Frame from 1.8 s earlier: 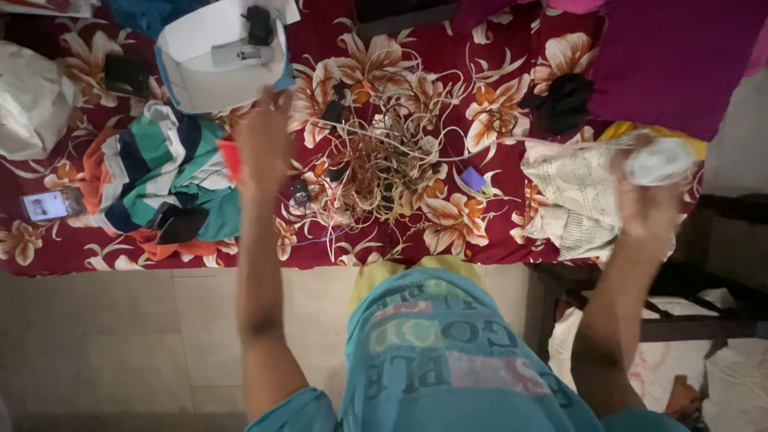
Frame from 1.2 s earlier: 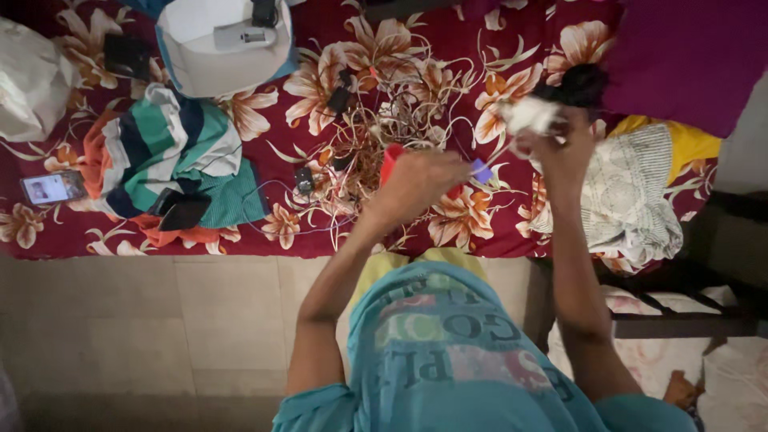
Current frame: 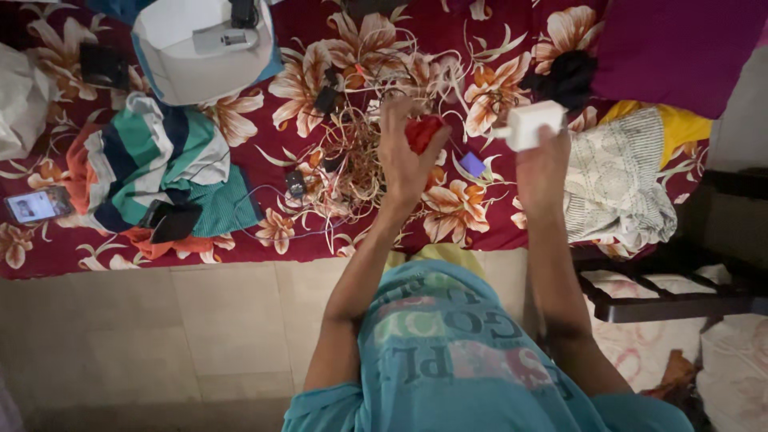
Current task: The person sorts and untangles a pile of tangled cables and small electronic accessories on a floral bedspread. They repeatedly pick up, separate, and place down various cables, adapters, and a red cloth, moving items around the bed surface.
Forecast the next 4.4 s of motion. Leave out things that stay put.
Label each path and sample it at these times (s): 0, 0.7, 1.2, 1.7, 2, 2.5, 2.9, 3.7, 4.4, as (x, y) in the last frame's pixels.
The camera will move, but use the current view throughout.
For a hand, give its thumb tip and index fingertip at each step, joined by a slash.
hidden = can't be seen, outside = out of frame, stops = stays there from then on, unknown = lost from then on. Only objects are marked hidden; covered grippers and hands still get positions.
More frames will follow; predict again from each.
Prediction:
white charger with cable: (534, 125) (573, 128) (553, 165) (480, 167) (490, 168) (532, 194) (552, 179) (602, 124) (576, 128)
red cloth: (424, 133) (259, 197) (262, 182) stops
left hand: (453, 128)/(425, 101) (291, 153)/(282, 154) (438, 137)/(432, 116) (445, 168)/(444, 146) (438, 168)/(445, 156) (388, 151)/(395, 153) (478, 217)/(469, 140) (262, 134)/(274, 129) (366, 152)/(337, 100)
right hand: (543, 121)/(544, 101) (598, 119)/(555, 116) (569, 153)/(544, 142) (457, 175)/(461, 153) (465, 167)/(471, 158) (544, 194)/(536, 189) (546, 187)/(536, 175) (596, 112)/(603, 113) (594, 123)/(589, 108)

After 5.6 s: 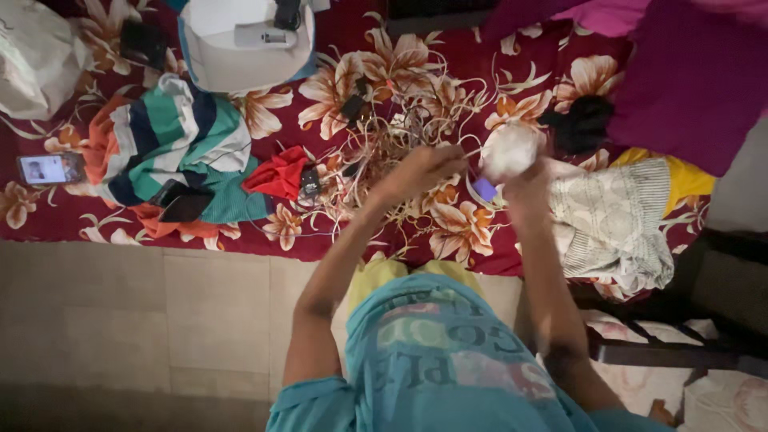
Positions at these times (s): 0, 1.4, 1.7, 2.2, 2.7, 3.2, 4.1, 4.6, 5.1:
white charger with cable: (511, 149) (463, 179) (498, 124) (480, 155) (479, 165) (458, 167) (229, 79) (239, 63) (239, 63)
black adapter with cable: (352, 107) (352, 107) (352, 107) (352, 107) (352, 107) (352, 107) (352, 107) (352, 125) (400, 87)
left hand: (463, 167)/(463, 162) (433, 173)/(438, 171) (435, 173)/(448, 159) (445, 154)/(447, 143) (437, 161)/(443, 151) (439, 165)/(423, 130) (241, 83)/(210, 74) (287, 117)/(275, 99) (304, 188)/(289, 173)
right hand: (485, 174)/(500, 151) (479, 181)/(477, 151) (499, 139)/(520, 113) (470, 166)/(505, 153) (466, 181)/(508, 165) (450, 186)/(475, 163) (368, 143)/(366, 132) (362, 129)/(354, 110) (404, 93)/(415, 79)

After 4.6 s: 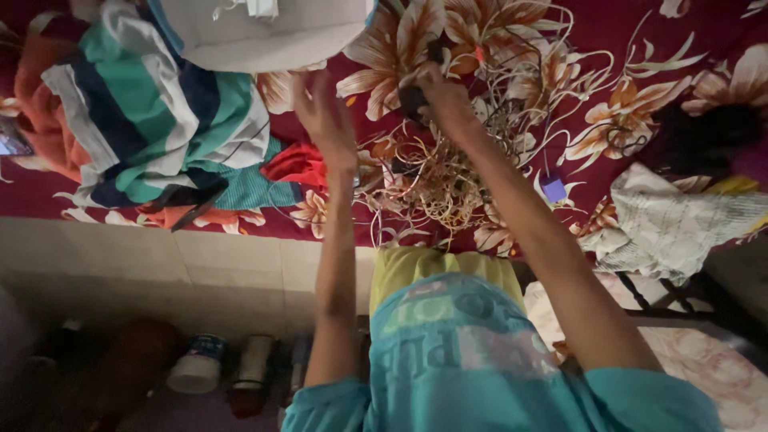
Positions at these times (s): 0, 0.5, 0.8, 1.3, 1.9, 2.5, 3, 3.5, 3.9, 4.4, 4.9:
red cloth: (295, 164) (295, 164) (311, 158) (309, 231) (301, 177) (493, 327) (501, 346) outside outside (489, 429) outside
black adapter with cable: (414, 101) (509, 91) (546, 152) (609, 220) (546, 278) (509, 277) (527, 320) (667, 273) (647, 250) (542, 305) (566, 350)
left hand: (334, 97)/(322, 74) (345, 175)/(329, 159) (335, 150)/(305, 139) (536, 268)/(541, 237) (326, 150)/(296, 145) (475, 233)/(478, 221) (478, 234)/(469, 214) (517, 321)/(530, 303) (548, 336)/(550, 315) (549, 299)/(529, 285) (556, 322)/(553, 310)
right hand: (428, 108)/(420, 80) (515, 106)/(532, 81) (574, 168)/(579, 144) (615, 239)/(639, 218) (559, 290)/(571, 265) (499, 281)/(510, 261) (516, 323)/(536, 306) (614, 291)/(647, 273) (621, 273)/(650, 254) (576, 307)/(589, 289) (592, 361)/(591, 313)

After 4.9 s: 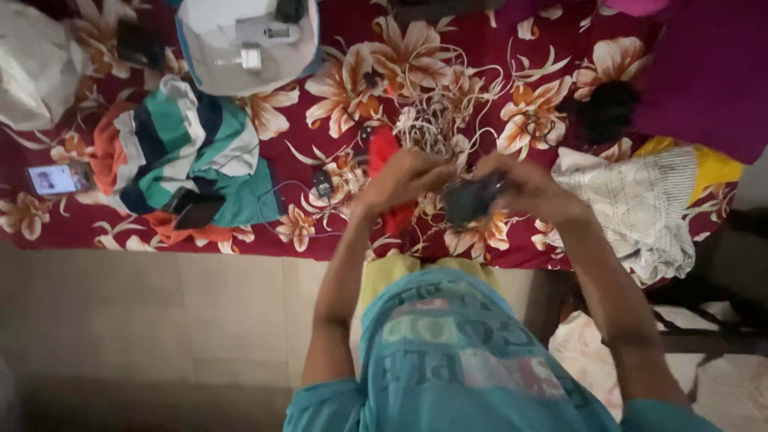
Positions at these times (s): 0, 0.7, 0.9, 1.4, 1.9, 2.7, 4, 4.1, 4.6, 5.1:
red cloth: (388, 174) (360, 142) (314, 143) (419, 182) (434, 175) (488, 135) (430, 149) (440, 156) (388, 176) (368, 188)
black adapter with cable: (473, 198) (662, 90) (744, 43) (492, 139) (734, 164) (691, 189) (544, 176) (538, 164) (534, 154) (464, 161)
tangled bunch of cables: (426, 126) (433, 122) (414, 118) (389, 110) (420, 128) (441, 145) (458, 127) (458, 124) (439, 134) (420, 137)
left hand: (452, 166)/(454, 167) (398, 102)/(406, 93) (365, 113)/(366, 95) (459, 128)/(458, 92) (478, 118)/(484, 103) (546, 127)/(559, 101) (484, 140)/(488, 126) (478, 145)/(483, 128) (398, 129)/(404, 101) (392, 122)/(398, 101)
right hand: (492, 197)/(480, 160) outside/(767, 37) (728, 67)/(704, 36) (522, 142)/(509, 110) (709, 181)/(704, 139) (714, 180)/(683, 146) (527, 146)/(534, 119) (504, 149)/(512, 122) (489, 140)/(494, 134) (425, 167)/(430, 130)

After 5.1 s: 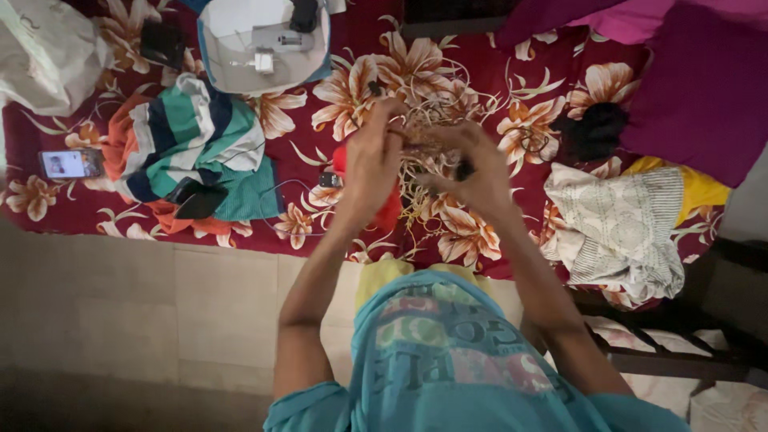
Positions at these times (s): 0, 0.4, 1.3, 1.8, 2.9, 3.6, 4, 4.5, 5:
red cloth: (372, 186) (372, 212) (389, 218) (315, 139) (369, 192) (376, 174) (393, 177) (386, 181) (334, 181)
black adapter with cable: (463, 169) (461, 156) (466, 174) (504, 172) (538, 169) (481, 165) (506, 186) (459, 172) (546, 171)
tangled bunch of cables: (422, 142) (418, 151) (423, 151) (416, 143) (426, 141) (419, 125) (425, 138) (412, 119) (420, 124)
left hand: (396, 130)/(403, 110) (394, 146)/(398, 139) (412, 150)/(423, 152) (368, 132)/(377, 132) (400, 140)/(396, 146) (426, 143)/(419, 136) (374, 116)/(378, 100) (407, 141)/(406, 119) (399, 166)/(377, 107)
right hand: (425, 174)/(431, 139) (433, 154)/(428, 143) (452, 162)/(442, 148) (465, 172)/(470, 142) (558, 122)/(541, 131) (452, 149)/(448, 136) (514, 139)/(505, 139) (429, 169)/(431, 152) (553, 111)/(548, 107)

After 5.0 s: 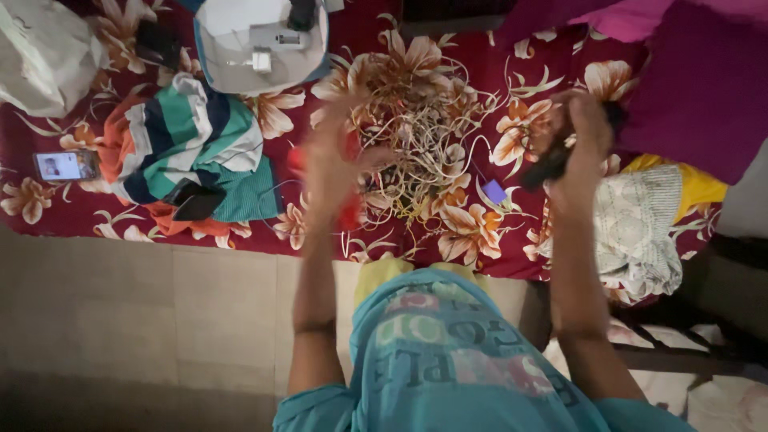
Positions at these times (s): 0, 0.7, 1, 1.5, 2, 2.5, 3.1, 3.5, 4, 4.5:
red cloth: (334, 178) (371, 201) (368, 159) (376, 179) (351, 154) (398, 182) (402, 173) (405, 166) (408, 157) (432, 194)
black adapter with cable: (546, 167) (545, 120) (545, 140) (514, 109) (593, 133) (505, 173) (508, 147) (496, 151) (489, 148) (456, 144)
left hand: (399, 163)/(377, 104) (441, 172)/(444, 165) (444, 153)/(444, 154) (447, 168)/(447, 165) (416, 152)/(431, 144) (451, 165)/(457, 154) (451, 184)/(481, 157) (461, 173)/(471, 156) (464, 173)/(475, 162) (456, 171)/(448, 157)
right hand: (554, 107)/(548, 103) (514, 145)/(536, 104) (516, 160)/(543, 124) (488, 161)/(490, 132) (589, 150)/(583, 107) (525, 186)/(509, 152) (521, 170)/(487, 140) (516, 169)/(479, 141) (504, 169)/(491, 127) (461, 169)/(465, 125)

